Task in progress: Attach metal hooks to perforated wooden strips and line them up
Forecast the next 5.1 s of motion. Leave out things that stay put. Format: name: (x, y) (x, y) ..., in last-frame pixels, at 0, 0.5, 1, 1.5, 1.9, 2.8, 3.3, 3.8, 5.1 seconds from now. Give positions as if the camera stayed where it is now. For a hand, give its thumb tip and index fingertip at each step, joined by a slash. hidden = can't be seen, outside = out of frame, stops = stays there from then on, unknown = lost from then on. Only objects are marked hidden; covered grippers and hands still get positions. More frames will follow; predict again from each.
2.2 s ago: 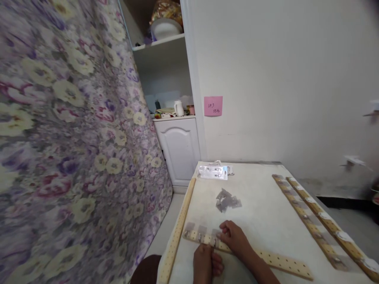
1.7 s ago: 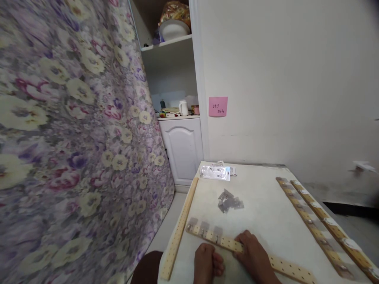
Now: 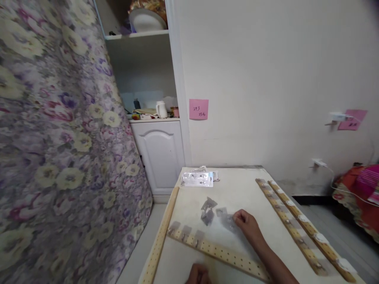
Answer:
metal hook with clear square pad: (230, 219) (234, 231) (228, 246) (222, 252) (226, 256) (234, 258) (227, 261) (216, 248) (213, 248)
right hand: (236, 218)/(236, 221) (247, 240)/(242, 238) (245, 260)/(238, 260) (244, 262)/(235, 263) (240, 259)/(230, 263) (236, 246)/(239, 254) (231, 252)/(228, 248) (222, 242)/(219, 244) (221, 241)/(217, 243)

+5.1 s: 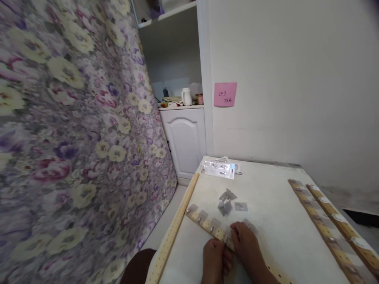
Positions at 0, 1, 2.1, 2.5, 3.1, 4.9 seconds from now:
left hand: (224, 241)/(226, 248) (225, 239)/(227, 249) (226, 239)/(228, 250) (225, 238)/(228, 249) (224, 235)/(227, 247) (232, 257)/(232, 264)
right hand: (236, 232)/(232, 232) (237, 232)/(232, 232) (233, 243)/(225, 240) (233, 243)/(225, 243) (240, 248)/(227, 241) unknown

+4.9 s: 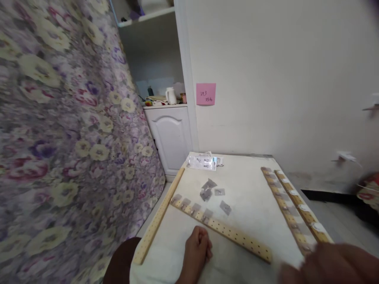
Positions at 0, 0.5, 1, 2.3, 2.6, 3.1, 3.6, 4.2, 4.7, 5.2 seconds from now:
metal hook with clear square pad: (226, 207) (226, 207) (226, 207) (215, 222) (215, 228) (220, 235) (222, 228) (220, 226) stops
left hand: (207, 233)/(207, 239) (219, 243)/(219, 230) (218, 243)/(222, 234) (209, 221)/(210, 229) (209, 225)/(208, 233) (211, 219)/(213, 230) (221, 231)/(220, 240) (218, 229)/(218, 237) stops

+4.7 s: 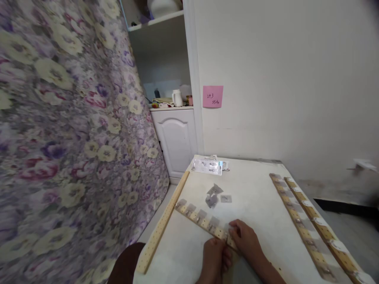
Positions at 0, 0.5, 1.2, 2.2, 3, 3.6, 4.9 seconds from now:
right hand: (234, 230)/(230, 228) (234, 231)/(231, 228) (232, 230)/(231, 229) (234, 229)/(233, 224) (234, 237)/(232, 227) (232, 240)/(232, 227) (232, 199)/(233, 200)

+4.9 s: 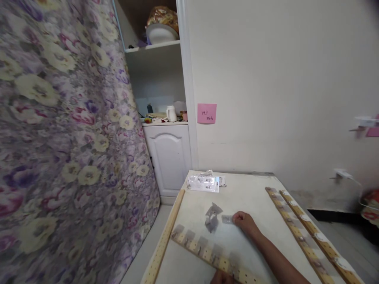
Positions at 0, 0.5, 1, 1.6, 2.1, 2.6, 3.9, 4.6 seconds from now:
metal hook with clear square pad: (227, 219) (254, 240) (252, 266) (251, 265) (252, 274) (256, 279) (261, 281) (258, 277)
right hand: (235, 220)/(235, 222) (266, 245)/(263, 249) (265, 266)/(261, 268) (256, 266)/(256, 267) (261, 276)/outside (252, 273)/(255, 277) (258, 267)/(258, 272) (258, 267)/(259, 271)

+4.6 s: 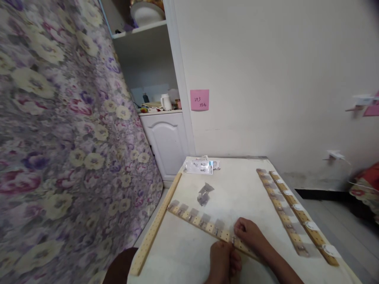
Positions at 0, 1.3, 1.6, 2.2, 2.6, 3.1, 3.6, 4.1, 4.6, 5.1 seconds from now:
right hand: (238, 230)/(237, 233) (235, 232)/(238, 233) (236, 233)/(238, 233) (235, 237)/(238, 232) (235, 239)/(236, 230) (239, 227)/(240, 227) (238, 231)/(236, 230) (239, 233)/(237, 231) (237, 237)/(236, 230) (238, 239)/(236, 230)

